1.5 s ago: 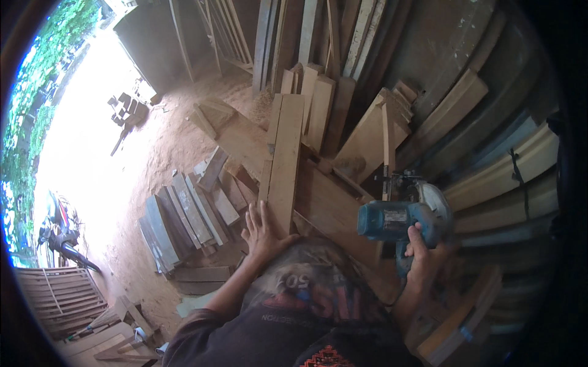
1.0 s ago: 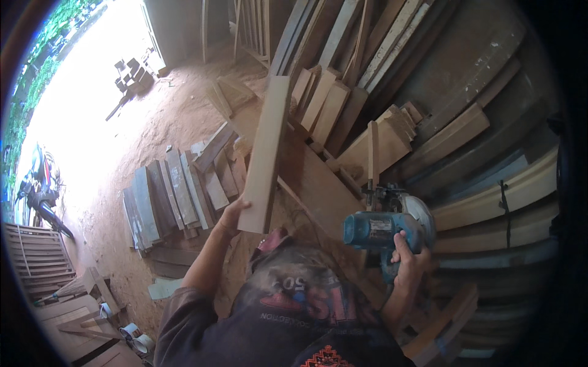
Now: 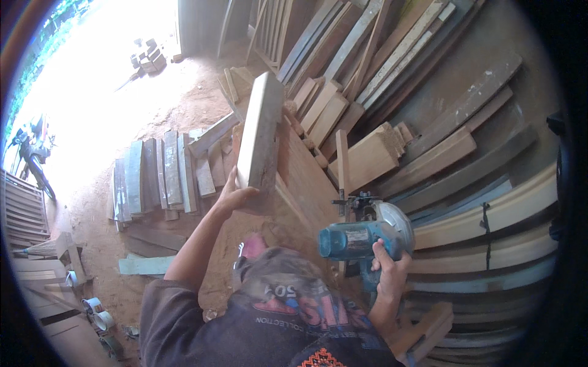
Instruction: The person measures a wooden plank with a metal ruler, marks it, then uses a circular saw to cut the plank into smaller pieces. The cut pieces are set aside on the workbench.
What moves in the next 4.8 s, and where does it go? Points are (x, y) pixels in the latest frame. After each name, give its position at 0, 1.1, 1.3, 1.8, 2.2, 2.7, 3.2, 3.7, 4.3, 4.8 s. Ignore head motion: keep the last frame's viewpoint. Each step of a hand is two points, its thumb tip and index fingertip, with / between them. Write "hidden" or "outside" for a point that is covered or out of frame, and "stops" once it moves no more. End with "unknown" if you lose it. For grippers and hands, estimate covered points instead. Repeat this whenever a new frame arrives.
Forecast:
teal circular saw: (369, 239) (384, 244) (370, 246) (338, 245) (332, 242) (331, 237) (328, 232) (326, 229) (323, 224) (322, 219)
grey-faced wooden plank: (260, 138) (273, 151) (269, 155) (264, 148) stops
left hand: (256, 190)/(239, 167) (287, 178)/(278, 182) (274, 188)/(275, 193) (293, 216)/(281, 204) (292, 215)/(278, 202) (292, 211)/(278, 196) (288, 210)/(271, 194) (287, 209)/(274, 192) (284, 204)/(275, 188) (283, 202)/(272, 185)
right hand: (378, 242)/(382, 240) (386, 253)/(391, 248) (372, 260)/(376, 250) (336, 257)/(340, 249) (334, 249)/(336, 258) (332, 245)/(335, 255) (328, 238)/(331, 249) (324, 236)/(329, 247) (320, 232)/(327, 243) (318, 228)/(326, 240)

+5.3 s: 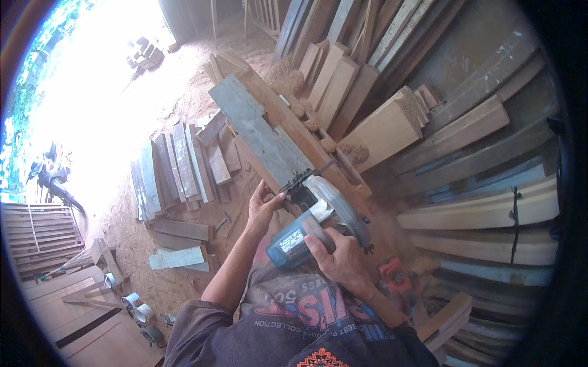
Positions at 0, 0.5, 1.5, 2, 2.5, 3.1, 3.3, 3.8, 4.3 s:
teal circular saw: (314, 224) (311, 221) (308, 216) (306, 214) (304, 212) (300, 207) (298, 205) (295, 200) (292, 196)
left hand: (282, 194)/(275, 177) (281, 192)/(272, 174) (278, 188)/(270, 171) (276, 186)/(269, 170) (273, 184)/(266, 168) (270, 181)/(263, 165) (269, 180)/(262, 164) (265, 175)/(259, 161) (262, 173)/(258, 161)
right hand: (306, 239)/(321, 244) (303, 236)/(319, 241) (299, 231)/(315, 238) (295, 228)/(312, 235) (293, 225)/(308, 232) (287, 220)/(307, 229) (285, 218)/(306, 227) (279, 212)/(300, 221) (276, 209)/(296, 219)

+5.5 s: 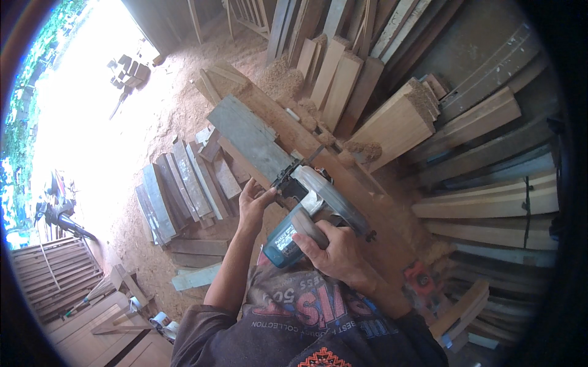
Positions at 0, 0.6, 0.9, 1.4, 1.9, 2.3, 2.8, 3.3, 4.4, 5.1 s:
teal circular saw: (309, 218) (306, 214) (303, 215) (301, 213) (297, 207) (292, 204) (287, 203) (283, 200) (272, 188) (264, 179)
left hand: (274, 189)/(265, 174) (271, 187)/(262, 172) (271, 186)/(260, 172) (270, 183)/(256, 170) (265, 180)/(247, 171) (263, 178)/(248, 166) (261, 176)/(245, 166) (259, 174)/(243, 165) (252, 168)/(238, 159) (249, 163)/(236, 154)
right hand: (295, 238)/(315, 238) (290, 236)/(313, 237) (289, 233)/(311, 234) (290, 229)/(308, 227) (280, 226)/(302, 225) (279, 224)/(300, 225) (274, 223)/(297, 224) (270, 218)/(293, 222) (259, 207)/(284, 212) (251, 199)/(278, 205)

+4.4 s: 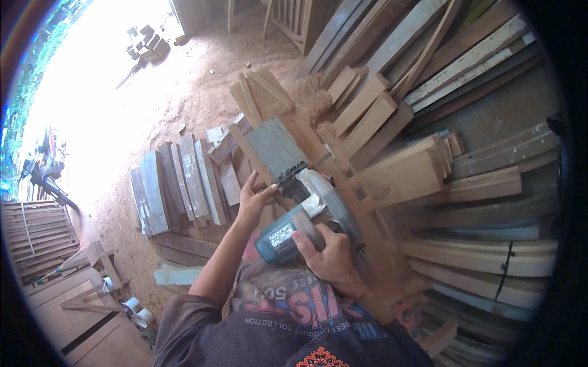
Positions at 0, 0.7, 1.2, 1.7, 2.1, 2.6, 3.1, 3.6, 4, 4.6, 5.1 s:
teal circular saw: (306, 218) (300, 209) (297, 205) (293, 199) (290, 195) (286, 190) (282, 185) (278, 179) (274, 170) (270, 161) (263, 150)
left hand: (274, 186)/(257, 172) (272, 181)/(256, 166) (270, 177)/(253, 164) (267, 175)/(251, 161) (264, 170)/(264, 167) (263, 168)/(264, 165) (259, 165)/(262, 162) (256, 160)/(258, 159) (254, 155)/(256, 155) (251, 148)/(253, 148) (249, 141)/(251, 141)
right hand: (294, 236)/(311, 241) (288, 227)/(306, 234) (284, 222)/(301, 230) (279, 216)/(298, 225) (277, 211)/(294, 219) (274, 209)/(292, 215) (268, 205)/(288, 211) (262, 198)/(282, 204) (256, 189)/(278, 196) (251, 177)/(274, 186) (246, 168)/(269, 174)

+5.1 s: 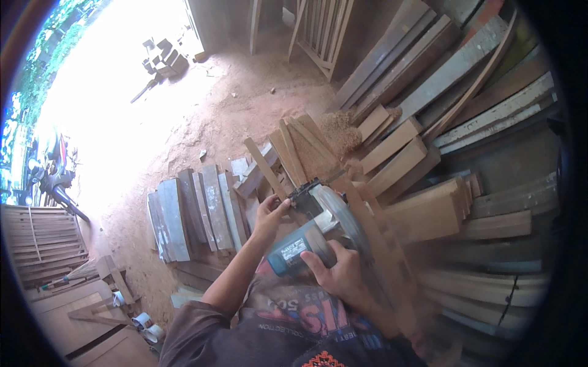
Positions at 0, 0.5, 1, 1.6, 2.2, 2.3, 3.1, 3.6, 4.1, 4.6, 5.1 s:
teal circular saw: (316, 232) (310, 220) (305, 207) (301, 195) (289, 177) (289, 181) (297, 217) (297, 321) (290, 353) (286, 343) (256, 340)
left hand: (288, 200)/(289, 196) (288, 191)/(286, 187) (286, 183)/(286, 179) (282, 173)/(281, 170) (273, 162)/(274, 159) (272, 162)/(273, 159) (239, 180)/(245, 171) (254, 305)/(257, 295) (282, 339)/(279, 337) (311, 362)/(299, 363) outside
right hand: (302, 256)/(321, 254) (300, 245)/(316, 237) (295, 231)/(314, 224) (287, 216)/(309, 210) (274, 195)/(295, 188) (272, 194)/(293, 188) (295, 250)/(303, 235) (308, 335)/(306, 325) (298, 351)/(295, 343) (295, 344)/(295, 335) (266, 341)/(264, 334)

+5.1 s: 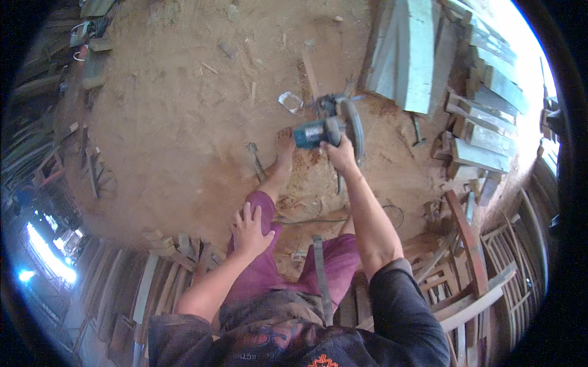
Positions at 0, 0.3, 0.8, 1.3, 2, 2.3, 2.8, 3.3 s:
teal circular saw: (329, 128) (324, 114) (331, 116) (331, 116) (331, 116) (331, 116) (331, 116) hidden
pale wooden offcut with ragged edge: hidden hidden hidden hidden (456, 303) (450, 300) (446, 321) (455, 331)
left hand: (271, 233)/(257, 206) (265, 232)/(253, 210) (271, 222)/(262, 203) (313, 230)/(304, 208) (401, 252)/(397, 238) (414, 241)/(409, 229) (475, 290)/(493, 289) (485, 299)/(490, 306)
right hand: (320, 144)/(330, 136) (314, 133)/(327, 125) (336, 175)/(339, 172) (433, 284)/(436, 280) (431, 319)/(424, 313) (431, 317)/(424, 308) (421, 339)/(412, 334) (433, 352)/(426, 346)

